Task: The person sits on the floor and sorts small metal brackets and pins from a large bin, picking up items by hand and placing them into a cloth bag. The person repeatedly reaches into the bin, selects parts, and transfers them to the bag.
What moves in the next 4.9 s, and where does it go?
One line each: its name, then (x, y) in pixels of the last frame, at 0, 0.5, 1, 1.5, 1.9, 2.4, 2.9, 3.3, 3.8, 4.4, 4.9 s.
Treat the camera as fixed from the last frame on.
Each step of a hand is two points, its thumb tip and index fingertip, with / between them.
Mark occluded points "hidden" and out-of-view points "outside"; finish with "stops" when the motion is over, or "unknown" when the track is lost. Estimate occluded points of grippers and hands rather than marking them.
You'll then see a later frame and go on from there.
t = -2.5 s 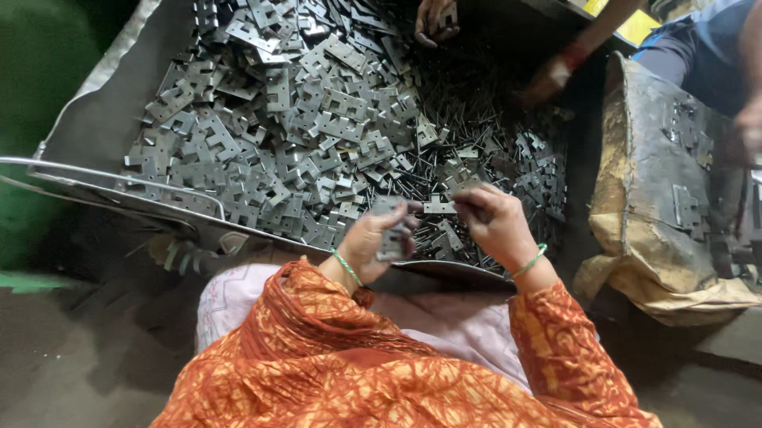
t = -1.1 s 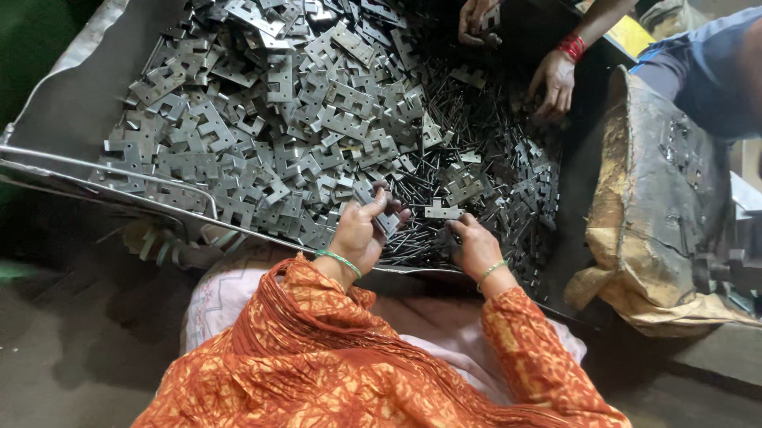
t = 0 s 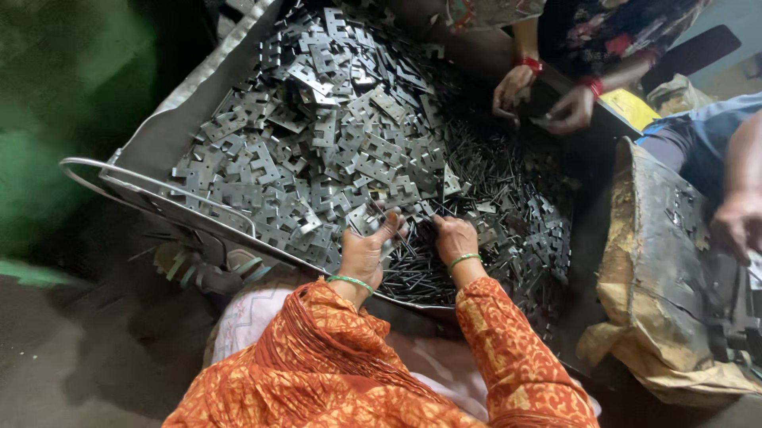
small stack of hinge plates: (374, 219) (390, 231) (392, 242) (378, 251) (375, 243) (384, 241) (389, 230) (376, 226) (368, 226) (396, 234) (401, 239)
notched steel hinge piece: hidden (425, 227) (455, 253) (696, 299) (677, 286) (682, 291) (682, 291) (682, 291) (682, 291) hidden hidden
notched steel hinge plate: hidden hidden hidden hidden hidden hidden (498, 240) (532, 226) (400, 260) (476, 255) (478, 233)
left hand: (395, 216)/(386, 206) (417, 236)/(412, 230) (409, 240)/(407, 239) (394, 255)/(396, 251) (388, 242)/(386, 229) (407, 248)/(404, 226) (406, 242)/(403, 218) (400, 226)/(391, 213) (386, 215)/(378, 206) (413, 237)/(409, 219) (411, 249)/(415, 219)
right hand: (439, 223)/(428, 213) (431, 239)/(428, 228) (472, 262)/(462, 242) (697, 280)/(704, 276) (672, 279)/(677, 275) (467, 252)/(483, 234) (492, 245)/(490, 234) (547, 222)/(546, 205) (417, 274)/(392, 261) (467, 255)/(465, 245) (473, 239)/(473, 215)

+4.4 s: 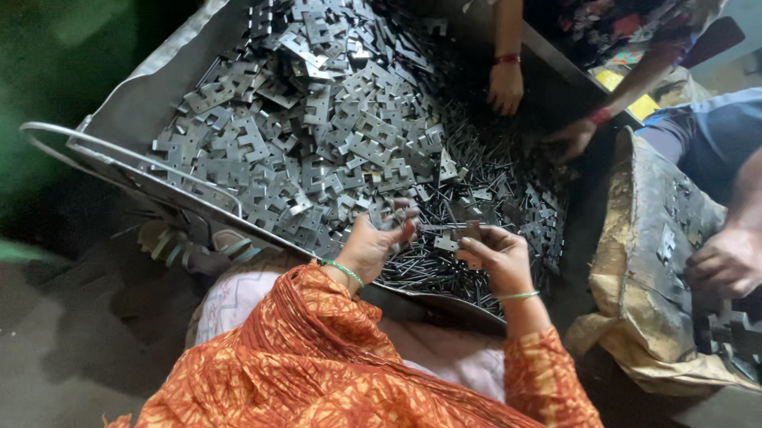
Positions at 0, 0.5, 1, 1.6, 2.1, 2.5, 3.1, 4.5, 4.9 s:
notched steel hinge plate: (472, 241) (476, 219) (428, 239) (713, 300) (698, 300) (698, 300) hidden hidden hidden
steel hinge leaf pair: hidden hidden hidden hidden hidden (378, 220) (456, 272) (646, 261) (649, 283)
left hand: (408, 221)/(404, 203) (405, 234)/(411, 203) (407, 236)/(412, 218) (388, 256)/(374, 252) (392, 247)/(389, 244) (387, 199)/(388, 203) (462, 261)/(473, 252) (364, 246)/(382, 242) (425, 206)/(431, 210)
right hand: (462, 242)/(461, 232) (469, 225)/(470, 201) (426, 251)/(430, 219) (682, 293)/(703, 279) (484, 253)/(482, 244) (449, 249)/(448, 236) (508, 279)/(515, 257) (631, 275)/(650, 254) (483, 254)/(475, 234)

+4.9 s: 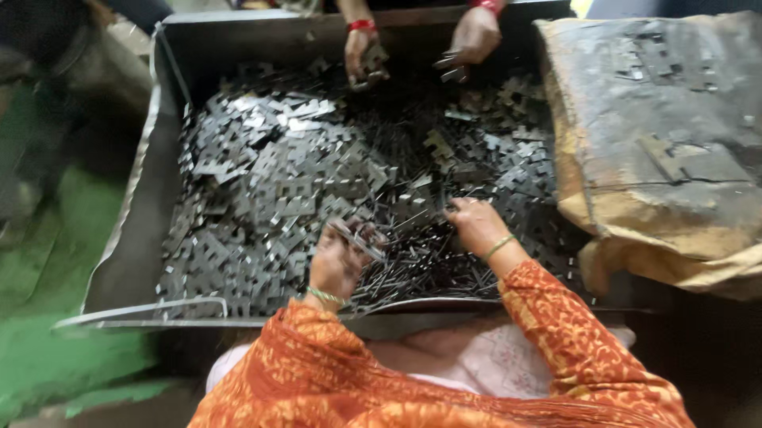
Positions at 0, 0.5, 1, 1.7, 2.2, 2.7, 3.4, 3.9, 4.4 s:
steel hinge leaf pair: hidden (446, 223) (450, 229) (418, 251) (442, 228) (688, 147) (681, 166) hidden hidden
steel hinge leaf pair: hidden hidden hidden hidden hidden hidden (346, 239) (352, 202) hidden
left hand: (335, 230)/(345, 229) (381, 247)/(375, 243) (384, 251)/(381, 241) (380, 248)/(391, 246) (358, 269)/(348, 260) (348, 292)/(317, 264) (338, 238)/(348, 242) (356, 214)/(351, 189) (494, 226)/(489, 224)
right hand: (461, 227)/(442, 213) (460, 234)/(462, 228) (462, 233)/(460, 221) (439, 268)/(415, 260) (458, 240)/(450, 218) (690, 167)/(696, 131) (470, 252)/(466, 240) (469, 268)/(469, 252) (470, 268)/(468, 253)

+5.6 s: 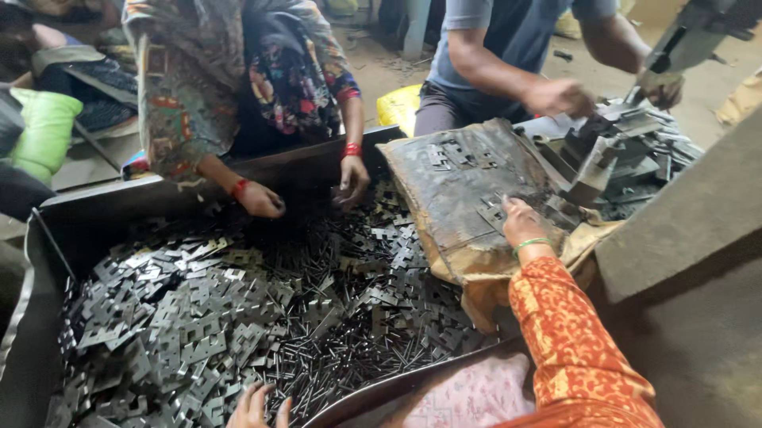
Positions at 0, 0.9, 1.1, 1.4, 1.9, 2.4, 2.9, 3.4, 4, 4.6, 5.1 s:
bent metal wire loop tool: outside outside outside outside outside (280, 396) (211, 352) (225, 379) (388, 273) (373, 329) (327, 309)
left hand: (291, 393)/(273, 375) (130, 421)/(76, 426) outside outside outside outside outside outside outside outside outside/(152, 427)
right hand: (513, 206)/(506, 190) (374, 317)/(377, 308) (370, 317)/(373, 310) (371, 322)/(373, 315) (361, 327)/(358, 314) outside/(336, 425) (235, 388)/(234, 327) (272, 399)/(245, 351) (381, 313)/(395, 296) (389, 369)/(393, 313) (349, 347)/(352, 294)

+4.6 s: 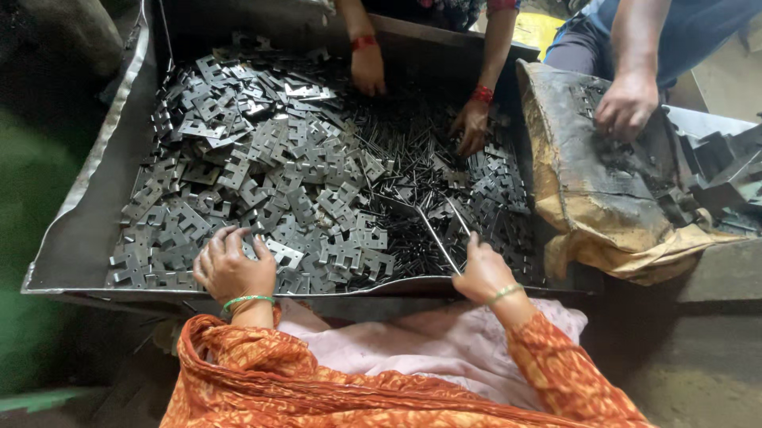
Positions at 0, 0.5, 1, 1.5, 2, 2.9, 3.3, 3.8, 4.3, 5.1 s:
bent metal wire loop tool: (448, 238) (415, 202) (449, 249) (176, 235) hidden hidden hidden hidden hidden hidden
steel hinge leaf pair: hidden hidden hidden hidden hidden hidden (374, 229) (384, 192) (362, 212) (514, 183)
left hand: (257, 240)/(246, 233) (258, 239)/(249, 232) (277, 235)/(268, 231) (316, 237)/(311, 230) (320, 247)/(303, 234) (367, 250)/(371, 244) (374, 222)/(379, 224) (400, 201)/(398, 185) (377, 210)/(370, 210) (388, 232)/(374, 202)
right hand: (459, 275)/(479, 231) (431, 243)/(450, 198) (466, 293)/(482, 240) (253, 276)/(234, 210) (413, 230)/(412, 205) (433, 237)/(430, 229) (435, 237)/(442, 232) (465, 225)/(470, 217) (480, 210)/(484, 205) (518, 193)/(512, 180)

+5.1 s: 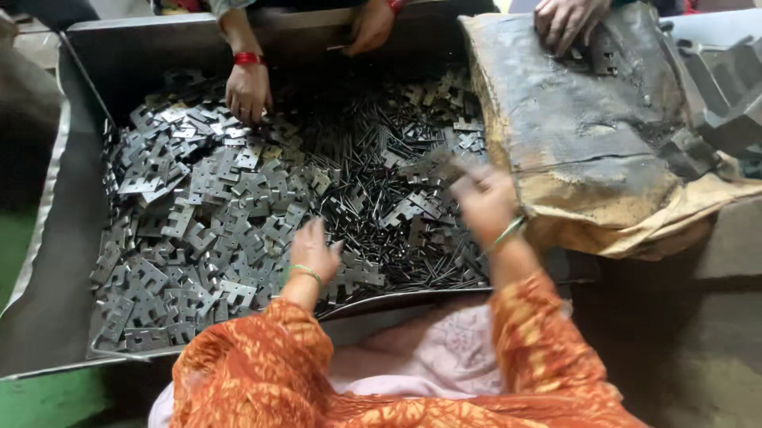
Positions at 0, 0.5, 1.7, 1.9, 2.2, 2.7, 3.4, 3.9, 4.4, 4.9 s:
steel hinge leaf pair: (456, 170) (568, 131) hidden hidden hidden hidden hidden hidden hidden hidden
steel hinge leaf pair: hidden hidden (320, 245) (360, 249) (467, 165) (556, 131) stops
steel hinge leaf pair: hidden hidden hidden hidden hidden hidden (422, 210) (406, 224) (368, 264) (575, 119)
left hand: (345, 245)/(324, 216) (332, 261)/(321, 235) (334, 220)/(339, 216) (344, 226)/(359, 226) (337, 233)/(320, 215) (318, 258)/(308, 239) (327, 218)/(321, 213) (301, 197)/(300, 198) (345, 230)/(374, 237) (312, 259)/(317, 250)
right hand: (464, 180)/(455, 167) (455, 186)/(445, 176) (408, 222)/(407, 197) (376, 255)/(359, 229) (475, 171)/(476, 155) (433, 154)/(439, 157) (418, 215)/(415, 201) (420, 237)/(414, 217) (377, 271)/(367, 250) (585, 134)/(590, 122)

